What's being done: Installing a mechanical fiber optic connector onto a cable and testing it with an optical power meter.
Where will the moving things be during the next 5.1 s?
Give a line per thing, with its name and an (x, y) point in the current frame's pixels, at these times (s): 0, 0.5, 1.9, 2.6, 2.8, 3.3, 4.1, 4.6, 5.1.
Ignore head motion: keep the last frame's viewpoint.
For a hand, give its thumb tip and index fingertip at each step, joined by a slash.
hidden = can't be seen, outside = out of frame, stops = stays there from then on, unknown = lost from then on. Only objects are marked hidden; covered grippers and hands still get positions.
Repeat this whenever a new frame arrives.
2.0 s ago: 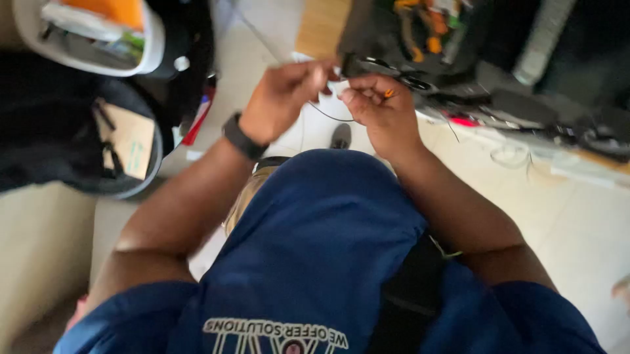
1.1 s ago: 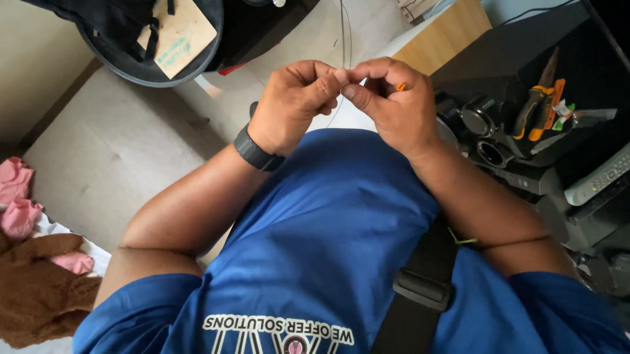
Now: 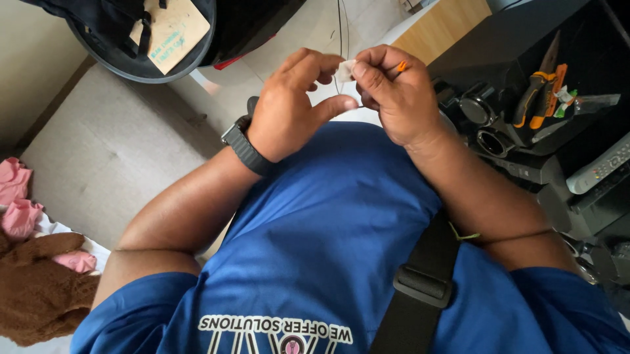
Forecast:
thin black fiber cable with orange end holder: (401, 68) (398, 69) (368, 56) (347, 76) (357, 65) (362, 48) (347, 74) stops
small white cleaning wipe: (345, 71) (342, 70) (325, 63) (346, 92) (348, 85) (352, 71) (335, 60) (335, 59) (346, 67)
left hand: (356, 101)/(343, 63) (345, 94)/(331, 79) (324, 68)/(313, 33) (342, 101)/(340, 34) (338, 95)/(347, 71) (338, 85)/(344, 61) (325, 73)/(335, 61) (327, 72)/(336, 61) (336, 80)/(347, 64)
right hand: (362, 67)/(356, 69) (360, 68)/(357, 71) (370, 72)/(339, 47) (352, 87)/(356, 79) (357, 77)/(363, 71) (365, 63)/(368, 57) (349, 84)/(353, 78) (354, 81)/(357, 74) (347, 81)/(352, 79)

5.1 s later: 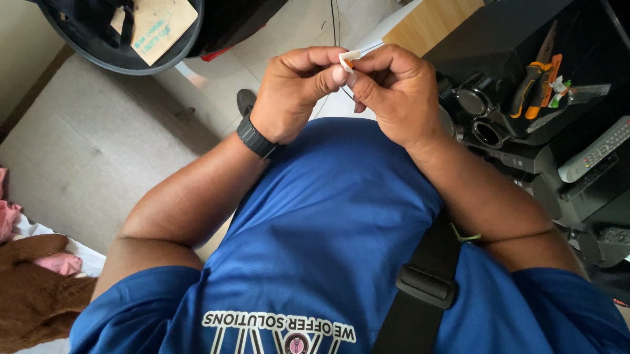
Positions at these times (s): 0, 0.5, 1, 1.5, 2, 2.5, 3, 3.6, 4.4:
thin black fiber cable with orange end holder: (349, 64) (348, 68) (347, 65) (354, 66) (408, 75) (454, 106) (483, 99) (507, 80) (476, 23)
small white cleaning wipe: (348, 60) (344, 56) (344, 48) (376, 40) (398, 34) hidden hidden hidden (624, 41)
green fiber optic connector: (560, 92) (560, 92) (560, 92) (560, 92) (560, 92) hidden hidden hidden (554, 71)
left hand: (338, 73)/(348, 57) (334, 60)/(343, 58) (332, 53)/(340, 54) outside/(259, 11) (389, 36)/(387, 35) (495, 48)/(484, 49) (505, 34)/(504, 34) (481, 103)/(497, 81) (457, 58)/(461, 54)
right hand: (349, 74)/(354, 72) (347, 74)/(353, 73) (347, 76)/(354, 73) (356, 78)/(362, 74) (407, 88)/(407, 82) (450, 115)/(453, 108) (476, 107)/(482, 103) (499, 97)/(499, 93) (539, 88)/(553, 85)

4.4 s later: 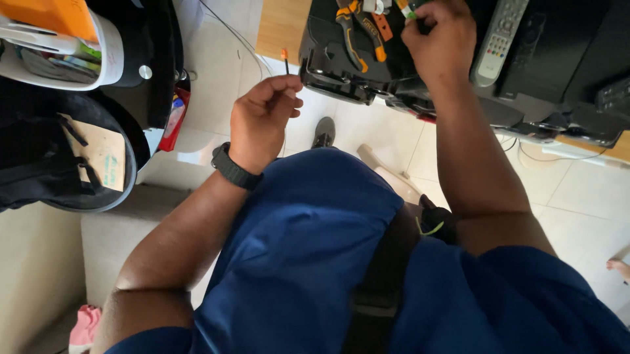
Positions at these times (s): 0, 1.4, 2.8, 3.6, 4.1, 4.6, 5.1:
thin black fiber cable with orange end holder: (285, 56) (273, 44) (243, 79) (227, 107) (215, 126) (218, 121) (227, 110)
green fiber optic connector: (407, 10) outside (240, 107) (189, 110) (196, 119) (153, 122) (187, 132)
left hand: (294, 91)/(299, 81) (289, 79)/(294, 66) (237, 106)/(260, 105) (188, 111)/(178, 82) (204, 129)/(183, 91) (152, 132)/(135, 102) (198, 130)/(180, 110)
right hand: (413, 26)/(421, 17) (423, 3)/outside (277, 86)/(267, 77) (229, 119)/(218, 110) (227, 134)/(217, 121) (228, 127)/(231, 116) (240, 122)/(232, 108)

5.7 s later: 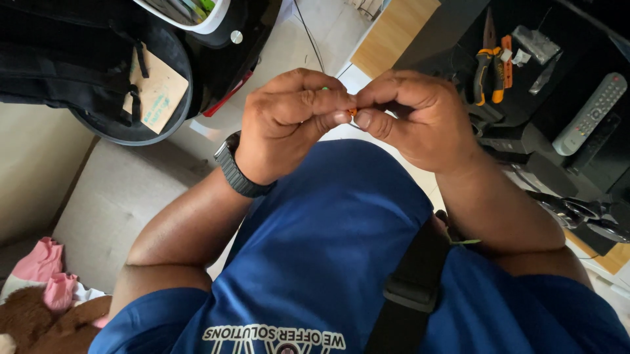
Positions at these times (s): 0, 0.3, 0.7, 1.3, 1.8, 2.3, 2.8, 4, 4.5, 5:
thin black fiber cable with orange end holder: (352, 112) (359, 116) (362, 100) (370, 102) (365, 77) (342, 62) (337, 55) (327, 48) (326, 49) (321, 52)
green fiber optic connector: (326, 90) (332, 96) (317, 79) (328, 77) (276, 47) (263, 47) (272, 43) (285, 44) stops
left hand: (349, 119)/(353, 101) (353, 124)/(358, 106) (301, 74)/(301, 43) (321, 98)/(312, 45) (250, 48)/(248, 45) (238, 53)/(231, 43) (239, 48)/(241, 40) (252, 51)/(254, 43) (257, 53)/(260, 39) (263, 55)/(265, 42)
right hand: (358, 118)/(357, 106) (366, 128)/(365, 118) (369, 109)/(365, 107) (379, 112)/(375, 111) (370, 86)/(377, 90) (344, 68)/(355, 68) (342, 62)/(353, 69) (335, 57)/(347, 63) (330, 54)/(346, 63) (327, 59)/(332, 59)

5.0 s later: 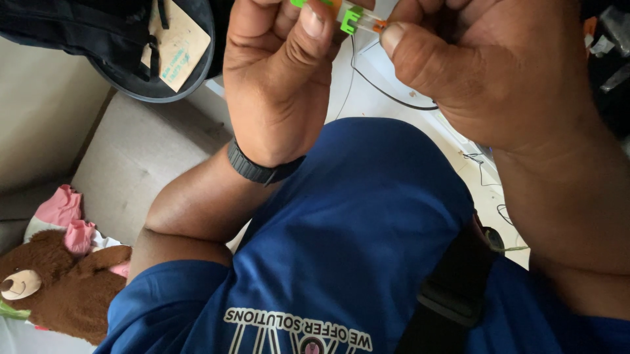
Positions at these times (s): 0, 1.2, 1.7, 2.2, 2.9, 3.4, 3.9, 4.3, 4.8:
thin black fiber cable with orange end holder: (380, 26) (381, 29) (380, 44) (379, 49) (383, 40) (381, 47) (390, 62) (390, 66) (388, 61)
green fiber optic connector: (340, 12) (341, 15) (342, 34) (343, 38) (348, 32) (348, 35) (354, 42) (361, 41) (360, 44)
left hand: (306, 21)/(311, 5) (332, 36)/(328, 21) (334, 46)/(326, 34) (334, 55)/(330, 34) (347, 49)/(339, 35) (337, 48)/(334, 33) (337, 58)/(334, 33) (337, 47)/(344, 31) (344, 49)/(340, 38)
right hand: (386, 36)/(391, 36) (389, 46)/(404, 66) (386, 53)/(403, 48) (390, 56)/(398, 59) (393, 48)/(400, 54) (392, 55)/(397, 61) (425, 90)/(415, 79) (403, 95)/(403, 73) (369, 100)/(408, 70)

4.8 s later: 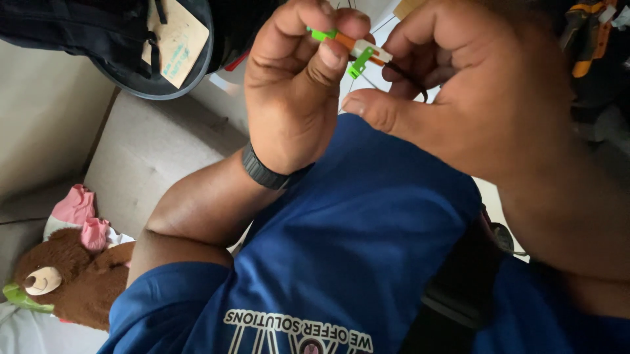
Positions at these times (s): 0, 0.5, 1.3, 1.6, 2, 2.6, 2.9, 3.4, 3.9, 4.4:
thin black fiber cable with orange end holder: (379, 61) (390, 63) (403, 76) (422, 76) (438, 97) (393, 37) (424, 9) (390, 11) (313, 55) (313, 58)
green fiber optic connector: (349, 44) (348, 46) (372, 54) (390, 64) (413, 85) (443, 102) (452, 114) (374, 44) (366, 73) (375, 105)
left hand: (333, 49)/(328, 39) (332, 54)/(325, 42) (367, 64)/(362, 31) (388, 84)/(381, 55) (411, 108)/(417, 25) (421, 112)/(459, 54) (427, 124)/(461, 71) (371, 60)/(390, 38) (358, 82)/(365, 66) (364, 112)/(370, 102)
right hand: (361, 102)/(400, 70) (377, 76)/(402, 66) (411, 78)/(401, 83) (400, 87)/(406, 71) (407, 103)/(416, 86) (441, 115)/(455, 84) (442, 119)/(461, 108) (583, 65)/(595, 67) (502, 51)/(506, 31) (387, 110)/(391, 101)

